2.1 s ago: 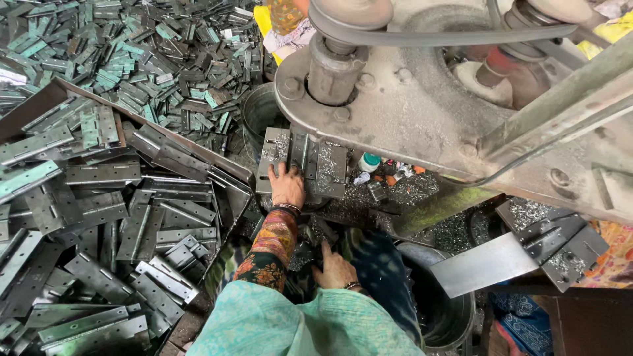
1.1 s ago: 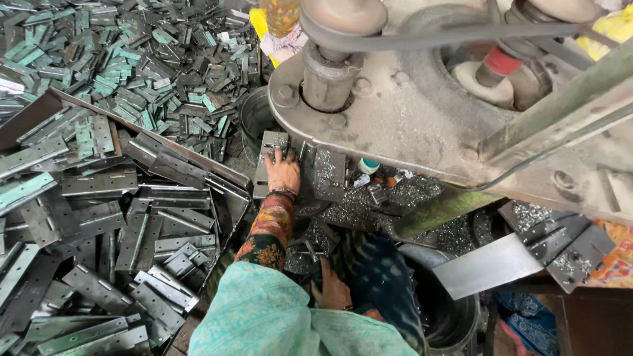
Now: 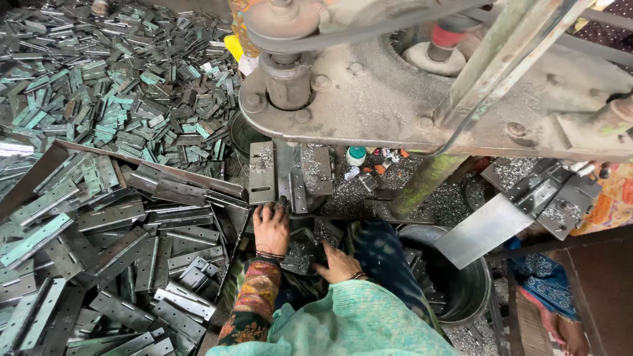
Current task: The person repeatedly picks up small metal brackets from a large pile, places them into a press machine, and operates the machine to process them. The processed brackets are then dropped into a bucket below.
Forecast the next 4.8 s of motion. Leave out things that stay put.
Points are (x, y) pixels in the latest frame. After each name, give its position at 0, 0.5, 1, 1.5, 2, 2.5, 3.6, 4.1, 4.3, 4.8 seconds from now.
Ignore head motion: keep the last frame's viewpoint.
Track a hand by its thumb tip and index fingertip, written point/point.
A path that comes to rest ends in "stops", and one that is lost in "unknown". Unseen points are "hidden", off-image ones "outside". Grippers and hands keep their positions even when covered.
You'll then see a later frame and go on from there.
steel butt hinge: (298, 191) (308, 189) (291, 179) (291, 178) (289, 167) (284, 166) (283, 165) (285, 157) stops
bent metal lever with black grip: (319, 252) (319, 253) (321, 258) (323, 263) (323, 260) (316, 251) (318, 270) (320, 267) (322, 263) (328, 264)
left hand: (286, 220)/(286, 211) (282, 194)/(277, 183) (290, 225)/(289, 203) (288, 213)/(286, 200) (288, 199)/(287, 190) (289, 200)/(285, 193) (285, 191)/(283, 188) (287, 178)/(285, 174) (287, 178)/(286, 173) (261, 230)/(253, 215)
right hand: (317, 266)/(326, 238) (326, 198)/(331, 186) (304, 226)/(298, 208) (324, 281)/(329, 247) (321, 274)/(329, 243) (317, 267)/(324, 237) (315, 286)/(324, 257) (318, 278)/(328, 249) (320, 279)/(329, 251) (329, 276)/(327, 249)

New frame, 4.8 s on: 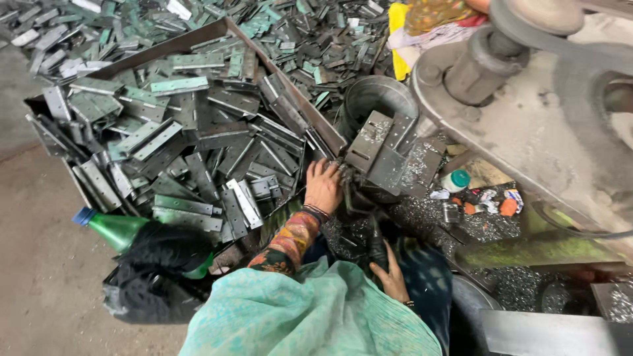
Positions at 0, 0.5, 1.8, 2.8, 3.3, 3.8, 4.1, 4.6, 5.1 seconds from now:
steel butt hinge: (238, 158) (243, 154) (380, 173) (397, 157) (404, 152) (406, 145) (404, 138) (410, 129) (402, 139)
left hand: (340, 185)/(341, 167) (249, 167)/(242, 155) (370, 180)/(360, 165) (375, 181)/(377, 174) (383, 174)/(387, 165) (388, 165)/(391, 158) (385, 165)/(389, 159) (397, 141)/(398, 136) (386, 157)/(383, 151)
right hand: (372, 263)/(383, 239) (376, 264)/(388, 239) (368, 266)/(384, 240) (360, 258)/(385, 236) (362, 257)/(384, 240) (361, 258)/(384, 239) (359, 259)/(382, 241) (365, 257)/(389, 238) (362, 255)/(385, 234)

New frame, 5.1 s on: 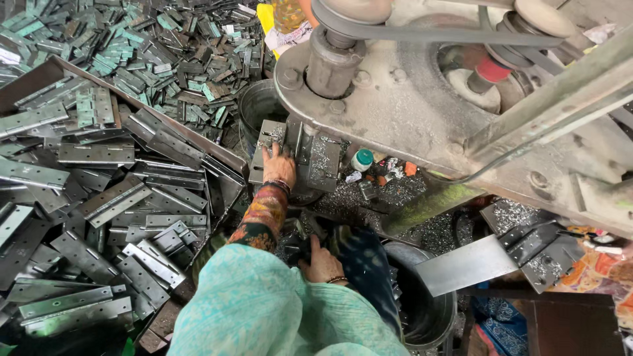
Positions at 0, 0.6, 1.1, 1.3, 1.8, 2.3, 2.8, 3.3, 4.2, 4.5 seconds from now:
steel butt hinge: (300, 143) (298, 183) (320, 189) (307, 181) (296, 168) (296, 164) (297, 156) (301, 141) stops
left hand: (292, 164)/(288, 160) (283, 202)/(286, 189) (294, 183)/(292, 172) (273, 181)/(268, 158) (284, 196)/(290, 182) (286, 194)/(286, 183) (286, 182)/(286, 172) (293, 168)/(294, 160) (292, 149)/(290, 145) (294, 173)/(295, 163)
right hand: (302, 264)/(316, 236) (303, 260)/(318, 231) (328, 202)/(333, 194) (321, 201)/(326, 188) (301, 252)/(313, 224) (301, 266)/(315, 238) (297, 267)/(312, 241) (301, 263)/(316, 235) (301, 268)/(314, 240) (312, 264)/(320, 236)

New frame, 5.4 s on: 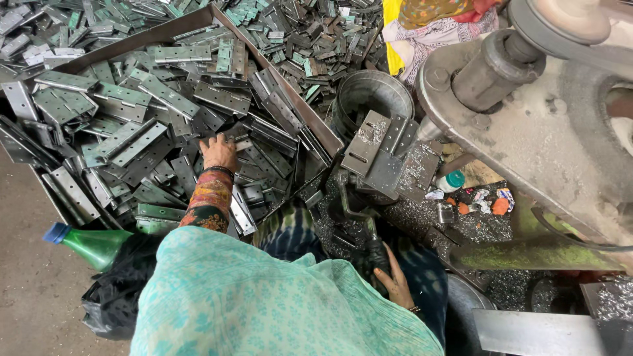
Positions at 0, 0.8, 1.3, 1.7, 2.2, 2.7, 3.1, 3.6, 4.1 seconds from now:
steel butt hinge: (228, 147) (327, 146) (396, 171) (400, 161) (399, 159) (398, 159) (404, 149) (404, 142) (409, 142)
bent metal lever with black grip: (379, 259) (372, 255) (372, 258) (361, 255) (366, 248) (364, 259) stops
left hand: (231, 153)/(231, 142) (315, 161)/(308, 144) (366, 196)/(370, 181) (373, 184)/(378, 172) (369, 182)/(369, 174) (370, 177)/(373, 166) (378, 167)/(378, 162) (380, 154)/(378, 150) (383, 151)/(383, 144)
right hand: (375, 269)/(383, 243) (369, 269)/(379, 243) (364, 271)/(379, 243) (349, 266)/(374, 243) (358, 261)/(380, 239) (356, 264)/(379, 242) stops

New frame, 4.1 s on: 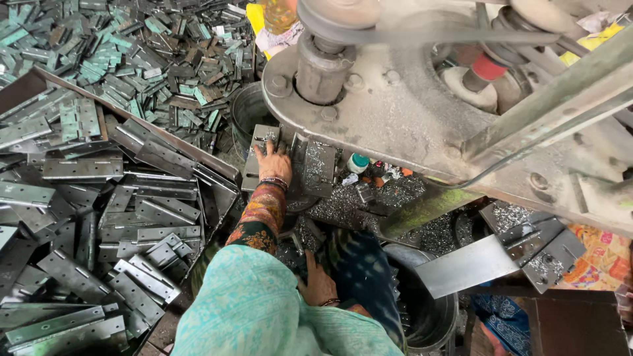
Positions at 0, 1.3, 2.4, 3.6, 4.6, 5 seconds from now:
steel butt hinge: (293, 148) (305, 199) (289, 176) (286, 153) (290, 142) (291, 143)
bent metal lever with black grip: (302, 266) (298, 248) (303, 268) (296, 270) (301, 269) (311, 262)
left hand: (286, 161)/(285, 154) (274, 195)/(270, 186) (279, 206)/(278, 191) (280, 178)/(280, 171) (283, 179)/(280, 163) (225, 241)/(212, 225)
right hand: (296, 277)/(310, 248) (319, 207)/(324, 198) (296, 284)/(311, 254) (290, 280)/(305, 250) (295, 282)/(307, 249) (309, 277)/(311, 245)

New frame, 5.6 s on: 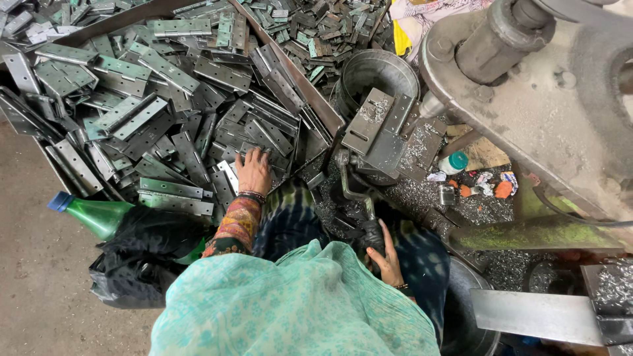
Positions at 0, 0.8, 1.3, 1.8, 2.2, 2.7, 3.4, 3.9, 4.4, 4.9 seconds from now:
steel butt hinge: hidden (253, 120) (360, 151) (379, 153) (381, 153) (387, 143) (388, 135) stops
bent metal lever with black grip: (373, 238) (372, 237) (368, 237) (369, 237) (370, 225) (361, 240) (363, 237) (364, 225) (361, 240) (356, 243)
left hand: (264, 165)/(265, 152) (251, 131)/(261, 115) (349, 150)/(346, 134) (366, 183)/(367, 164) (365, 182)/(370, 163) (364, 173)/(371, 160) (372, 156)/(371, 151) (372, 149)/(373, 145) (375, 144)/(378, 139) (377, 134)/(382, 126)
right hand: (368, 249)/(380, 220) (364, 252)/(378, 224) (359, 250)/(375, 222) (358, 249)/(377, 220) (360, 236)/(385, 213) (353, 249)/(377, 227) (356, 244)/(378, 224) (356, 242)/(378, 220) (354, 243)/(378, 222) (350, 249)/(372, 230)

